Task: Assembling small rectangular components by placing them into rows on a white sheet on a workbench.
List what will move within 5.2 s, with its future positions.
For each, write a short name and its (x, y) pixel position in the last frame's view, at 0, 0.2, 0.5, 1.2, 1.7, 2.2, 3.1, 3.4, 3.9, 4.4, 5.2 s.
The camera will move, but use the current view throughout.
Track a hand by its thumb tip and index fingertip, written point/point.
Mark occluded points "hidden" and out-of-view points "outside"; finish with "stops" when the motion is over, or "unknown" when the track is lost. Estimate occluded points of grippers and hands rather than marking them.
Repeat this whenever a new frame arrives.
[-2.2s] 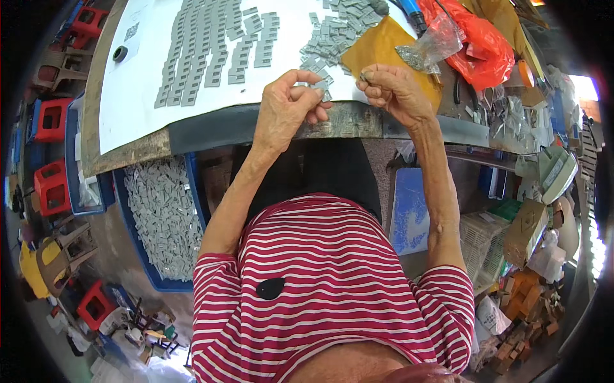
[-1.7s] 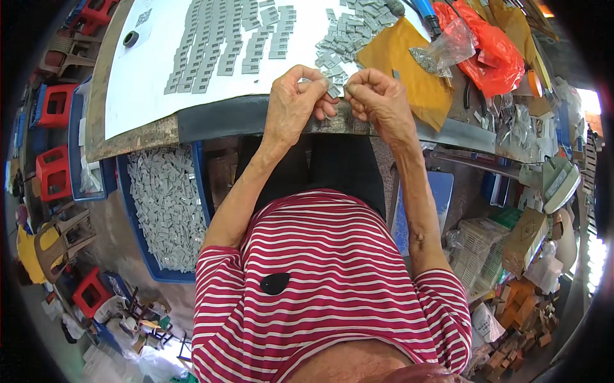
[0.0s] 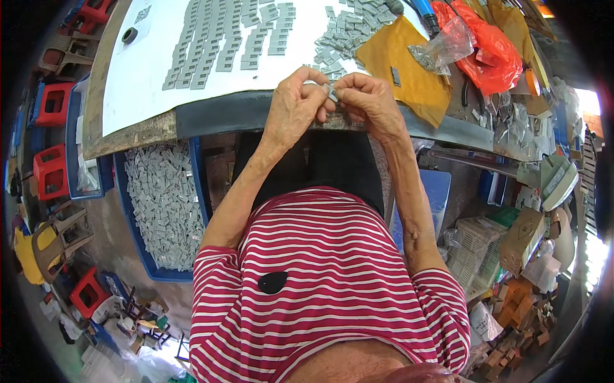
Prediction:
small grey rectangular plate: (332, 93) (332, 93) (331, 93) (331, 96) (277, 65) (278, 65) hidden hidden hidden (275, 58) (275, 58)
small grey rectangular plate: hidden hidden hidden (310, 72) (310, 72) (310, 72) (311, 73) (308, 72) (310, 69) (321, 77) (336, 92)
left hand: (327, 87)/(328, 85) (326, 89)/(329, 87) (326, 91)/(328, 88) (329, 103)/(330, 91) (276, 70)/(272, 63) (275, 68)/(273, 63) (304, 76)/(305, 64) (302, 75)/(301, 65) (301, 72)/(306, 63) (315, 78)/(316, 70) (335, 98)/(342, 84)
right hand: (339, 92)/(335, 92) (340, 91)/(335, 91) (339, 93)/(334, 92) (340, 94)/(338, 96) (349, 88)/(340, 89) (361, 98)/(355, 95) (367, 100)/(361, 98) (374, 99)/(366, 96) (408, 78)/(401, 76) (396, 71)/(398, 68) (398, 72)/(400, 70)

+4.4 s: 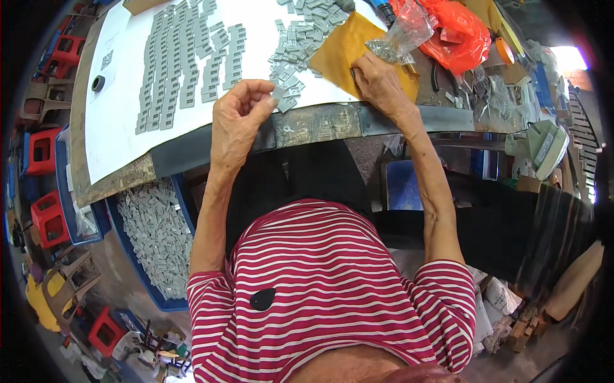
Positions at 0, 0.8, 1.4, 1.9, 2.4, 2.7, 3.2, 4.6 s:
small grey rectangular plate: (276, 97) (293, 108) (303, 116) (305, 108) (298, 105) (298, 106) (301, 111) (285, 105)
tiny metal clip: hidden hidden hidden (355, 71) (320, 98) (310, 104) (305, 109) hidden
left hand: (271, 98)/(271, 90) (293, 115)/(299, 98) (302, 115)/(298, 104) (300, 106)/(302, 98) (295, 105)/(297, 96) (292, 107)/(294, 98) (295, 111)/(297, 103) (277, 116)/(274, 103)
right hand: (357, 70)/(359, 67) (359, 72)/(362, 68) (363, 63)/(368, 64) (362, 67)/(361, 72) (325, 96)/(322, 97) (315, 102)/(313, 101) (312, 110)/(310, 105) (309, 101)/(305, 103)

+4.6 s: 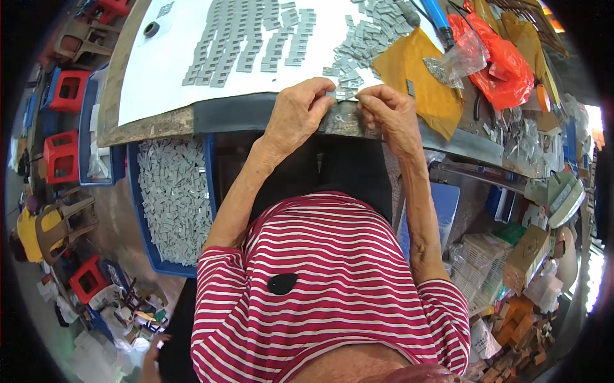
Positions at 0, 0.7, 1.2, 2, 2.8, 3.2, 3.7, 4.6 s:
small grey rectangular plate: (342, 94) (293, 77) (293, 69) hidden (292, 70) stops
small grey rectangular plate: (331, 72) (331, 72) (331, 72) (325, 75) (334, 94) (346, 94) (369, 105) (352, 92)
tiny metal clip: hidden hidden hidden hidden hidden hidden (411, 83) (358, 97)
left hand: (331, 102)/(331, 89) (291, 79)/(287, 72) (286, 75)/(287, 70) (322, 79)/(319, 73) (333, 99)/(330, 94) (341, 102)/(340, 92) (358, 114)/(361, 104) (349, 100)/(354, 84)
right hand: (365, 97)/(359, 98) (384, 118)/(378, 117) (385, 128)/(380, 127) (416, 105)/(409, 102) (412, 84)/(413, 82) (412, 79)/(414, 78) (419, 81)/(414, 86) (361, 99)/(359, 104)

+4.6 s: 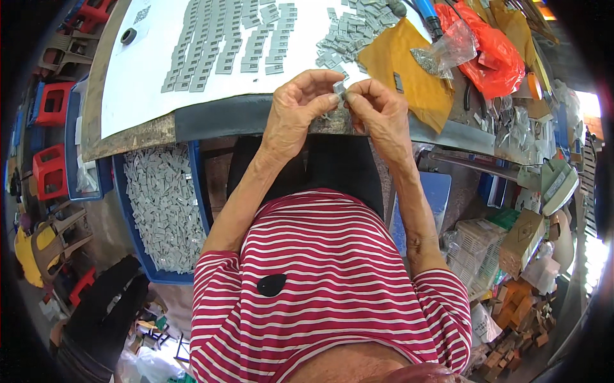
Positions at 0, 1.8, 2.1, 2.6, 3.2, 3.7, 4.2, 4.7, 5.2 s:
small grey rectangular plate: (339, 89) (340, 118) (341, 118) (336, 110) (276, 77) (275, 77) (279, 69) stops
tiny metal clip: (345, 94) (342, 114) hidden hidden hidden hidden hidden hidden hidden
left hand: (336, 98)/(341, 80) (337, 110)/(340, 110) (339, 110)/(341, 110) (334, 117)/(336, 101) (275, 81)/(272, 74) (270, 79)/(270, 76) (273, 73)/(273, 72) (279, 80)/(282, 73) (310, 91)/(311, 81)
right hand: (349, 96)/(347, 101) (348, 115)/(347, 114) (347, 115)/(349, 117) (346, 106)/(347, 107) (359, 102)/(354, 102) (369, 107)/(365, 104) (369, 112)/(365, 110) (409, 84)/(406, 84) (402, 75)/(404, 74)

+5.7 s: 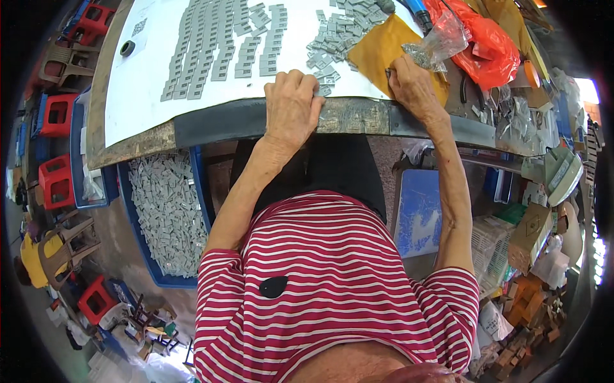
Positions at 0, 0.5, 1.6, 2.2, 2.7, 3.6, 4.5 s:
small grey rectangular plate: (322, 91) (324, 94) (335, 89) (337, 99) (335, 102) (333, 107) (318, 100)
tiny metal clip: hidden (390, 72) (342, 95) (346, 101) (344, 104) hidden hidden
left hand: (318, 99)/(315, 89) (315, 100)/(315, 95) (332, 94)/(331, 86) (330, 101)/(335, 94) (331, 104)/(334, 93) (328, 109)/(333, 101) (310, 107)/(316, 98)
right hand: (396, 71)/(396, 68) (398, 72)/(395, 78) (347, 97)/(347, 102) (350, 96)/(349, 100) (348, 101)/(349, 104) (343, 107)/(341, 103) (326, 104)/(330, 103)

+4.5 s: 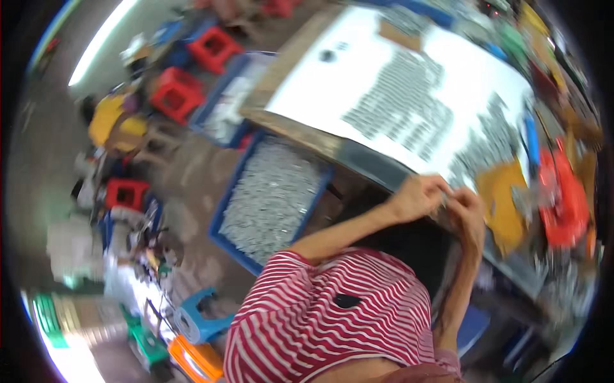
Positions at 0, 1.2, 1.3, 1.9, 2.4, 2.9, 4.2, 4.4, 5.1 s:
small grey rectangular plate: (447, 195) hidden hidden (456, 204) (457, 207) (450, 199) (440, 130) (450, 102) (443, 96)
left hand: (439, 197)/(446, 194) (446, 203)/(443, 208) (447, 202)/(444, 208) (455, 202)/(451, 211) (449, 210)/(456, 201) (445, 202)/(448, 192) (437, 131)/(439, 124) (448, 105)/(446, 98) (438, 94)/(440, 92)
right hand: (448, 202)/(451, 203) (453, 207)/(454, 208) (453, 208)/(455, 208) (460, 208)/(460, 211) (464, 208)/(463, 209) (460, 200)/(457, 198) (456, 211)/(453, 208) (462, 220)/(459, 217) (487, 227)/(484, 224)

